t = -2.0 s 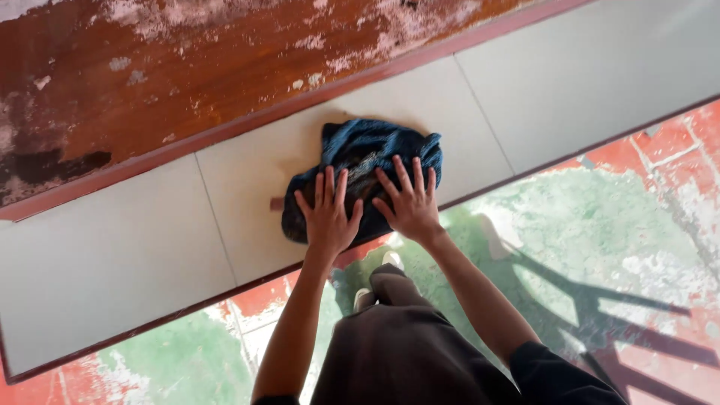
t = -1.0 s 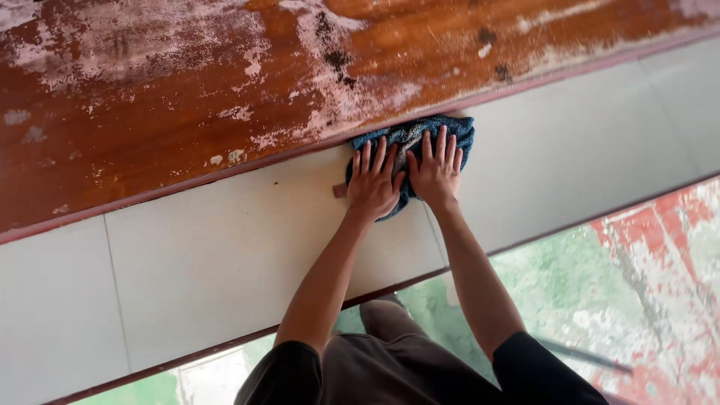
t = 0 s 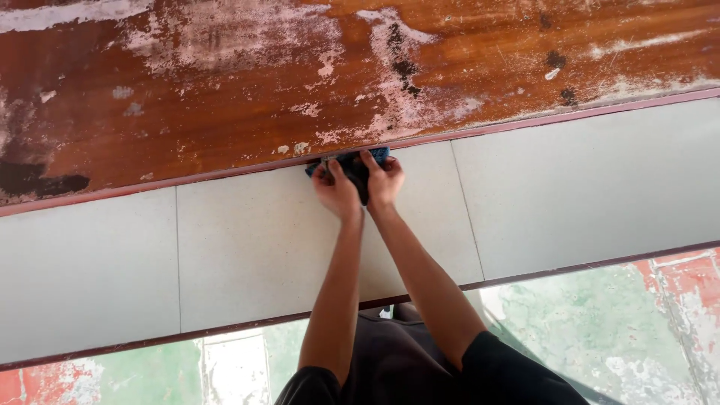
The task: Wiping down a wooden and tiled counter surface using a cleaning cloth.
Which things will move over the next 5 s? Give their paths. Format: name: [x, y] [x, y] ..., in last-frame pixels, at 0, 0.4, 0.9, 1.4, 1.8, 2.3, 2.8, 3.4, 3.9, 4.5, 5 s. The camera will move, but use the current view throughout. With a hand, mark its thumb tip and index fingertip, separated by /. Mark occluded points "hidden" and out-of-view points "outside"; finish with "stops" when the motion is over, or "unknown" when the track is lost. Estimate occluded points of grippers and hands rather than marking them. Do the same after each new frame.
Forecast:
dark blue cleaning cloth: [352, 171] [488, 165] [578, 156] [376, 176] [345, 221] [463, 235] [519, 234] [553, 235] [477, 205] [219, 255] [384, 215]
left hand: [332, 161]/[326, 164] [479, 150]/[463, 151] [560, 142]/[549, 143] [345, 187]/[337, 180] [328, 238]/[321, 218] [476, 269]/[452, 222] [527, 266]/[503, 228] [588, 263]/[574, 220] [473, 222]/[461, 186] [228, 279]/[200, 258] [396, 227]/[377, 198]
right hand: [366, 150]/[372, 156] [507, 148]/[510, 150] [610, 141]/[609, 136] [397, 191]/[405, 157] [357, 217]/[352, 190] [492, 249]/[479, 215] [525, 262]/[530, 217] [594, 262]/[589, 226] [465, 243]/[487, 201] [237, 279]/[226, 244] [400, 232]/[401, 200]

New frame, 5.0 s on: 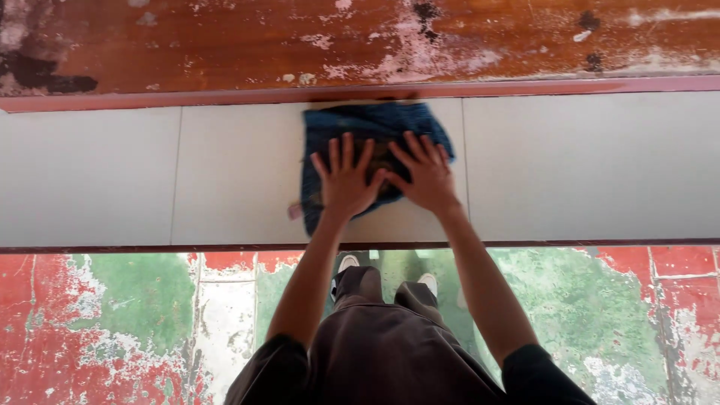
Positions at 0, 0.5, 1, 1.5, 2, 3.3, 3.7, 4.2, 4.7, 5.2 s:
dark blue cleaning cloth: [374, 158] [505, 204] [299, 198] [284, 152] [542, 145] [467, 211] [609, 221] outside [614, 212] [717, 186]
left hand: [383, 171]/[369, 139] [500, 239]/[500, 201] [295, 217]/[270, 191] [290, 152]/[271, 129] [548, 145]/[532, 120] [465, 260]/[461, 218] [598, 263]/[615, 225] outside [597, 251]/[605, 212] [704, 209]/outside
right hand: [386, 176]/[393, 145] [499, 244]/[516, 207] [305, 230]/[295, 192] [301, 163]/[294, 133] [551, 155]/[567, 124] [477, 231]/[486, 201] [635, 236]/[650, 208] outside [619, 224]/[651, 201] outside

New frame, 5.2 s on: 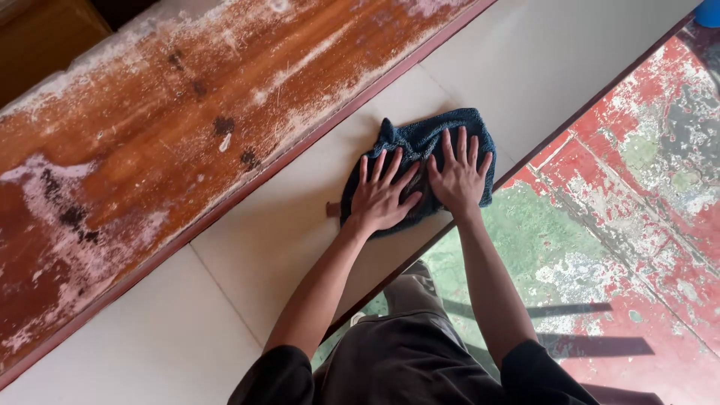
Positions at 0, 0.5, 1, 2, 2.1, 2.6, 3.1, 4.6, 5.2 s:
dark blue cleaning cloth: [419, 169] [427, 118] [300, 195] [359, 157] [393, 130] [453, 88] [367, 183] [568, 70] [599, 60]
left hand: [419, 197]/[417, 162] [418, 127]/[431, 96] [277, 203]/[261, 195] [353, 146]/[333, 142] [390, 120]/[369, 117] [457, 88]/[442, 72] [370, 224]/[350, 195] [572, 110]/[573, 77] [608, 82]/[606, 60]
right hand: [430, 157]/[449, 128] [434, 86]/[442, 67] [289, 167]/[307, 139] [364, 163]/[352, 140] [399, 141]/[389, 117] [452, 92]/[454, 60] [390, 203]/[379, 180] [589, 76]/[593, 61] [622, 59]/[639, 44]

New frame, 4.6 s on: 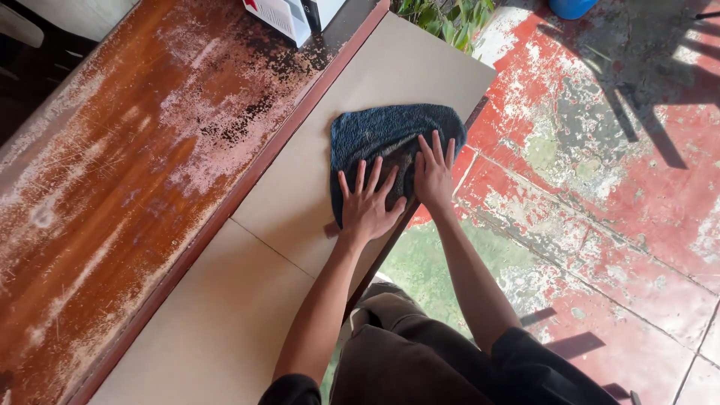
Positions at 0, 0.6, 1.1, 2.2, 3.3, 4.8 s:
dark blue cleaning cloth: [393, 156] [424, 136] [440, 67] [347, 218] [390, 66] [386, 64]
left hand: [403, 202]/[395, 167] [430, 166]/[427, 139] [459, 71]/[443, 49] [357, 252]/[323, 240] [387, 79]/[375, 65] [388, 80]/[369, 62]
right hand: [418, 154]/[419, 137] [450, 126]/[463, 106] [458, 46]/[470, 34] [353, 214]/[337, 184] [397, 28]/[400, 12] [400, 57]/[394, 39]

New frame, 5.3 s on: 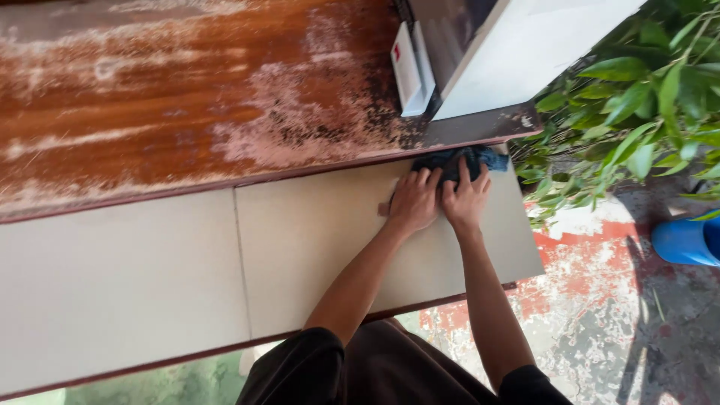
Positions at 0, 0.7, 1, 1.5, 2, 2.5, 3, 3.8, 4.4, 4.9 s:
dark blue cleaning cloth: [449, 172] [244, 259] [373, 253] [396, 252] [291, 271] [443, 246] [449, 179] [396, 228] [360, 223] [273, 237]
left hand: [438, 193]/[439, 168] [252, 294]/[222, 272] [382, 293]/[369, 243] [399, 310]/[385, 255] [306, 334]/[285, 273] [451, 255]/[447, 217] [452, 180]/[448, 157] [386, 244]/[373, 210] [343, 244]/[334, 215] [253, 244]/[234, 219]
right hand: [450, 180]/[463, 158] [317, 277]/[286, 263] [440, 281]/[417, 262] [404, 274]/[411, 242] [293, 316]/[292, 278] [448, 247]/[471, 222] [447, 178]/[472, 147] [384, 232]/[403, 189] [355, 235]/[365, 196] [270, 247]/[267, 207]

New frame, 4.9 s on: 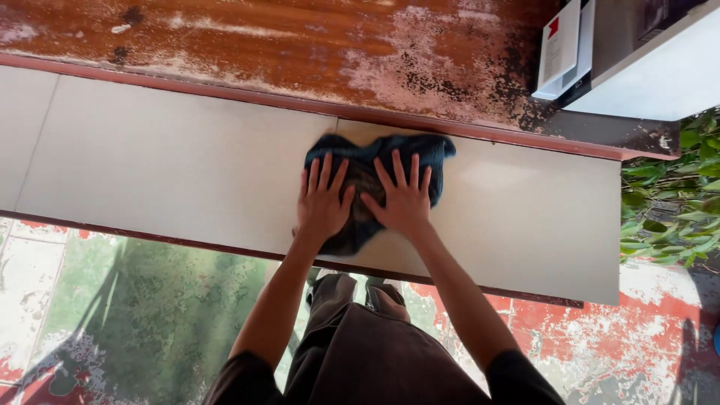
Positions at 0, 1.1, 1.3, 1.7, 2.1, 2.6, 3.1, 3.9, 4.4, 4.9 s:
dark blue cleaning cloth: [370, 189] [418, 231] [415, 226] [271, 198] [160, 180] [287, 205] [395, 218] [84, 116] [282, 141] [371, 168]
left hand: [351, 188]/[344, 159] [404, 244]/[404, 215] [387, 240]/[393, 217] [245, 213]/[239, 186] [139, 193]/[132, 166] [287, 218]/[286, 183] [384, 217]/[393, 193] [78, 103]/[68, 82] [285, 126]/[281, 108] [358, 158]/[369, 135]
right hand: [364, 197]/[377, 160] [419, 255]/[447, 235] [401, 242]/[428, 212] [256, 222]/[271, 186] [141, 185]/[143, 157] [289, 222]/[300, 191] [396, 212]/[423, 196] [72, 119]/[83, 91] [296, 144]/[298, 130] [363, 172]/[396, 157]

